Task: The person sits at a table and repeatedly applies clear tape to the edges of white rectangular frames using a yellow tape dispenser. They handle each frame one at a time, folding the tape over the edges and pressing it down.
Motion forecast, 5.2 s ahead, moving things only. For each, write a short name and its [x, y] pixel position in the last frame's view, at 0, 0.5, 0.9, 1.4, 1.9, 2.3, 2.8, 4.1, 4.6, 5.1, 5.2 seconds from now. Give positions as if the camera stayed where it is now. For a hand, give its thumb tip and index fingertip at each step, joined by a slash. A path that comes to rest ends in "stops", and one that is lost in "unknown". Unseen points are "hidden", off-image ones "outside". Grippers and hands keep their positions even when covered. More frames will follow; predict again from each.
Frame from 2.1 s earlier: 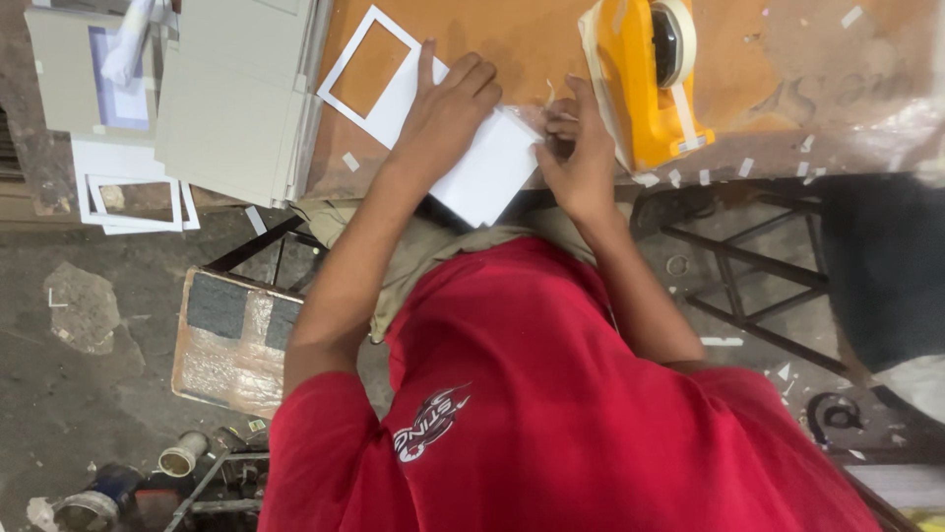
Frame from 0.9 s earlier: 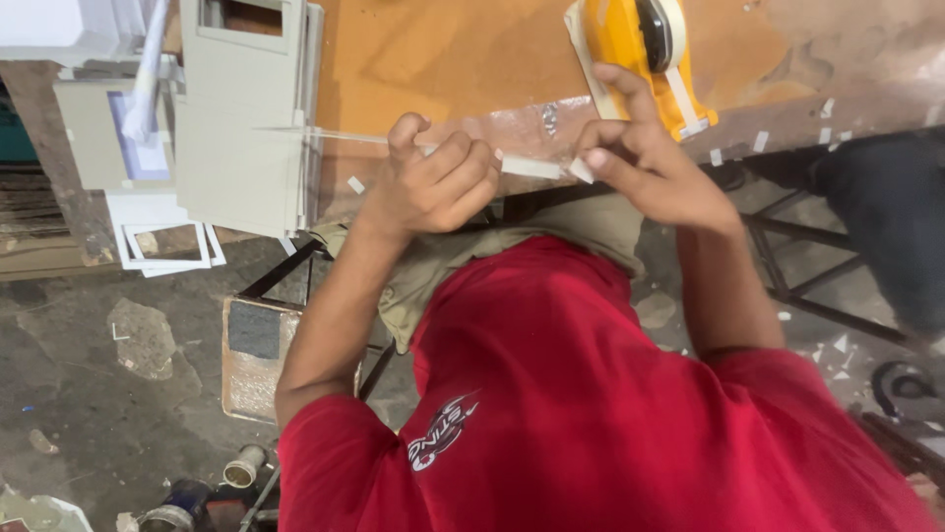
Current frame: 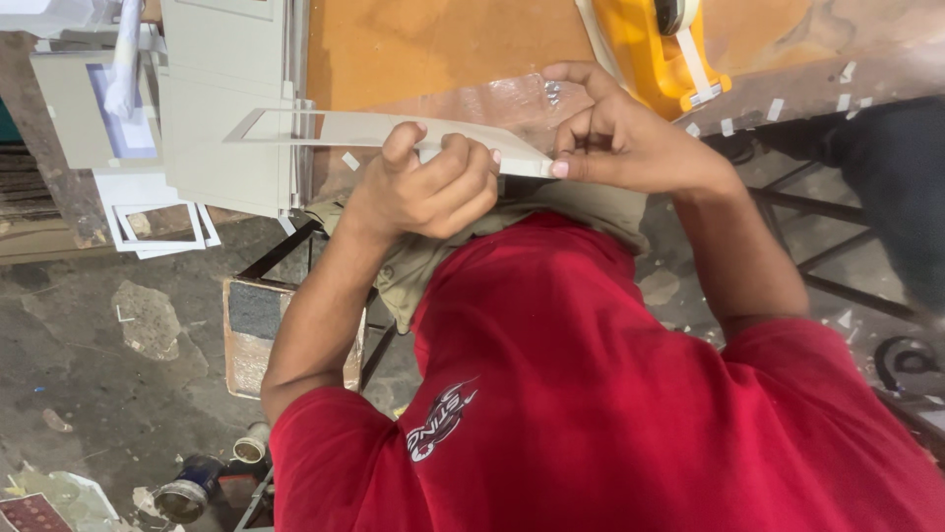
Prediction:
white cardboard frame with window cutout: [391, 132] [393, 143] [396, 155] [448, 167] [449, 164] [457, 172] [469, 163] [465, 171] [483, 176] [459, 166] [460, 166]
left hand: [476, 154]/[476, 170] [499, 185]/[491, 177] [445, 134]/[448, 143] [459, 78]/[458, 63] [467, 68]/[472, 51] [468, 69]/[474, 60] [453, 62]/[460, 50] [482, 91]/[508, 69] [511, 143]/[514, 143] [521, 171]/[514, 179] [518, 172]/[511, 180]
right hand: [555, 176]/[543, 78] [555, 185]/[537, 85] [579, 107]/[600, 42] [497, 81]/[498, 69] [494, 78]/[490, 65] [497, 78]/[498, 60] [718, 71]/[729, 59] [597, 135]/[599, 123] [576, 143]/[583, 69] [570, 181]/[574, 87] [570, 183]/[575, 88]

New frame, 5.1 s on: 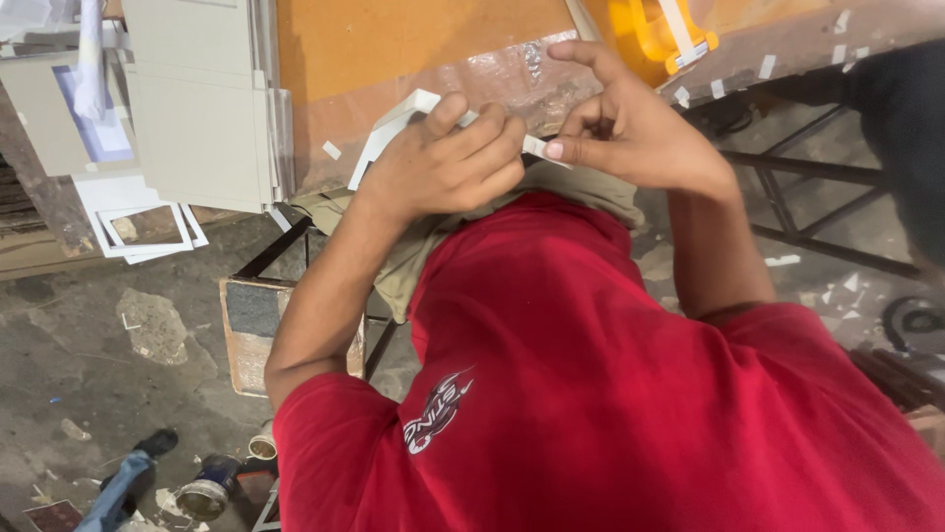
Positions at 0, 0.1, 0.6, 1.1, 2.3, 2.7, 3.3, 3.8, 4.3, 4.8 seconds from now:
white cardboard frame with window cutout: [436, 145] [436, 144] [434, 152] [415, 124] [456, 124] [456, 118] [481, 114] [491, 107] stops
left hand: [499, 145]/[492, 154] [496, 146]/[489, 155] [506, 169]/[495, 171] [479, 113]/[465, 114] [406, 12]/outside [408, 11]/outside [412, 25]/[412, 10] [410, 14]/[410, 10] [417, 13]/[410, 8] outside
right hand: [552, 154]/[550, 53] [552, 155]/[551, 54] [546, 167]/[540, 73] [562, 97]/[582, 66] [449, 25]/[449, 19] [449, 24]/[446, 21] [441, 33]/[436, 26] stops

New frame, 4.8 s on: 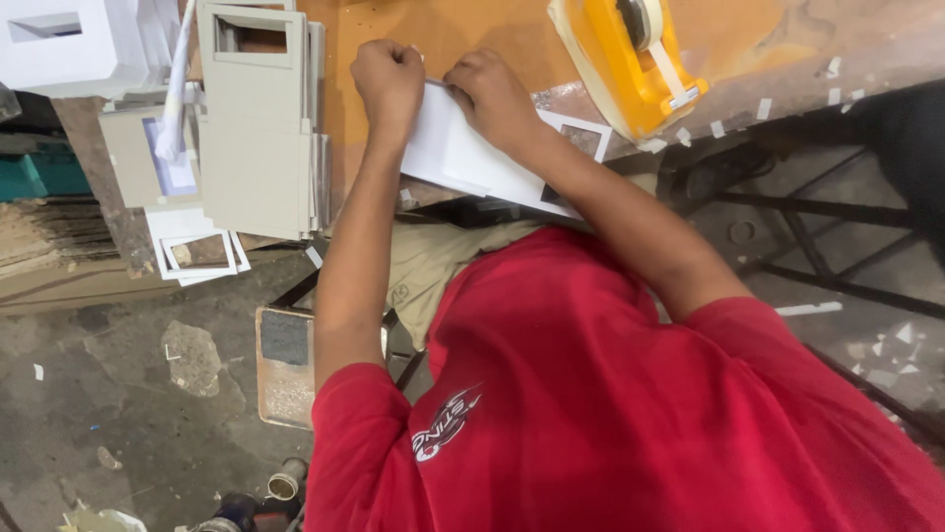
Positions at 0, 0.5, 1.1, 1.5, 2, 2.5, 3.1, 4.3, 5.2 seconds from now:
left hand: [411, 45]/[408, 64] [413, 77]/[411, 73] [419, 84]/[422, 80] [425, 87]/[427, 75] [425, 88]/[434, 80] [430, 85]/[430, 75] [429, 86]/[427, 77] stops
right hand: [452, 89]/[449, 82] [449, 93]/[447, 86] [454, 91]/[450, 84] [454, 96]/[448, 88] [460, 98]/[453, 85] [688, 67]/[692, 67] [685, 94]/[690, 93] [680, 98]/[690, 81] [731, 132]/[749, 118]

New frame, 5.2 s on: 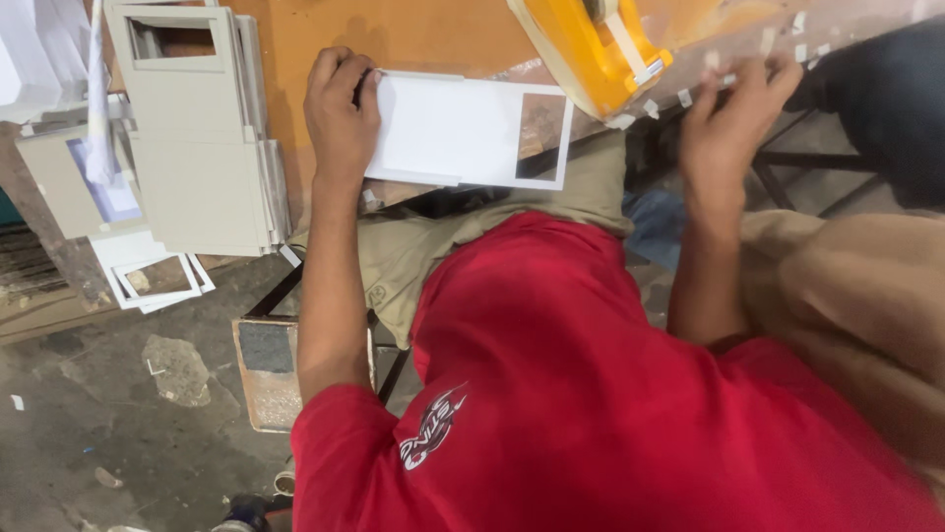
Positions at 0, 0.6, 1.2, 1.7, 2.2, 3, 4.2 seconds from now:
white cardboard frame with window cutout: [462, 130] [448, 116] [424, 137] [417, 162] [408, 181] [407, 193] [417, 200]
left hand: [373, 76]/[369, 65] [380, 117]/[395, 87] [383, 115]/[374, 93] [344, 135]/[333, 120] [401, 173]/[396, 142] [406, 177]/[397, 191] [418, 193]/[408, 207]
right hand: [707, 89]/[725, 73] [520, 162]/[592, 94] [456, 106]/[520, 13] [517, 125]/[528, 36] [488, 113]/[510, 34] [454, 170]/[423, 72] [458, 183]/[423, 82]

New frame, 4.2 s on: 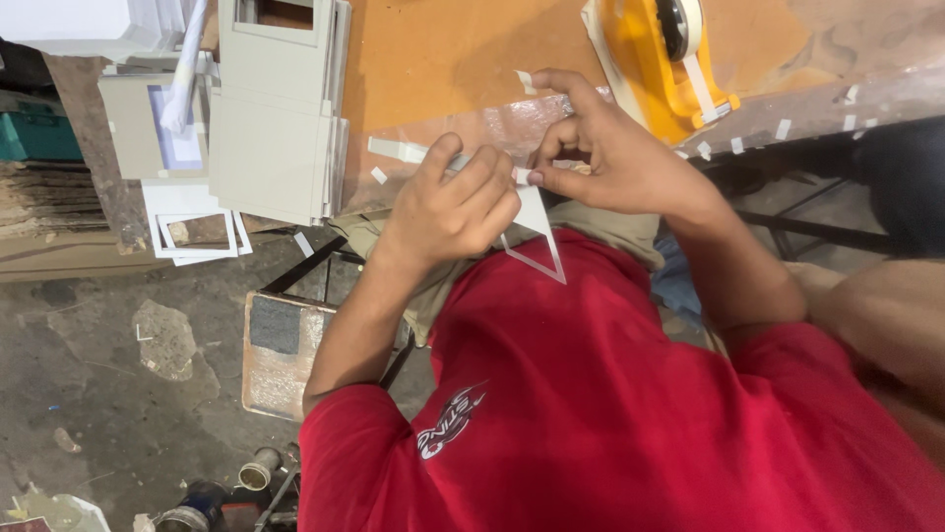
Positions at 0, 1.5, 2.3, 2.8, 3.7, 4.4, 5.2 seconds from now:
white cardboard frame with window cutout: [499, 188] [510, 127] [493, 161] [483, 146] [486, 149] [461, 170] [464, 171]
left hand: [506, 180]/[494, 191] [459, 117]/[451, 112] [460, 126]/[462, 116] [441, 119]/[442, 105] [443, 119]/[442, 105] [426, 142]/[420, 115] [441, 147]/[429, 113]
right hand: [538, 181]/[529, 83] [522, 133]/[527, 78] [515, 137]/[517, 94] [661, 218]/[656, 176] [532, 237]/[528, 229] [535, 120]/[529, 68] [532, 135]/[516, 88]

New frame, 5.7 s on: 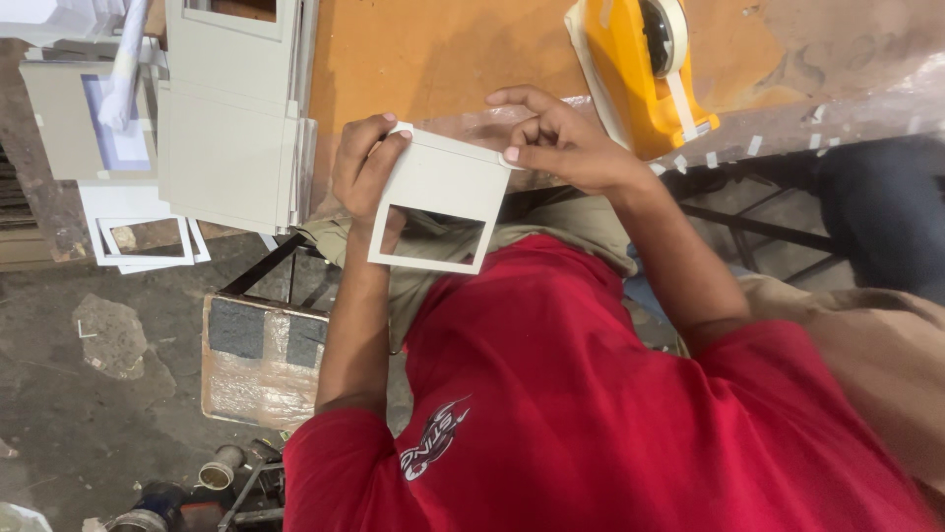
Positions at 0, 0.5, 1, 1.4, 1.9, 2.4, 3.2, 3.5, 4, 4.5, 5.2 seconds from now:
white cardboard frame with window cutout: [442, 194] [441, 194] [441, 195] [439, 177] [484, 171] [483, 169] [491, 166] [492, 168] stops
left hand: [418, 160]/[403, 131] [405, 203]/[403, 133] [420, 164]/[405, 134] [402, 133]/[382, 118] [428, 175]/[428, 150] [408, 133]/[412, 124] [475, 114]/[487, 97] [470, 114]/[488, 98] [482, 111]/[491, 95] [496, 105]/[499, 103] [496, 106]/[499, 88]
right hand: [508, 157]/[490, 103] [508, 157]/[492, 101] [506, 161]/[490, 105] [528, 101]/[527, 90] [505, 119]/[505, 95] [513, 128]/[516, 118] [503, 131]/[498, 118] [506, 131]/[506, 118] [508, 126]/[521, 124] stops

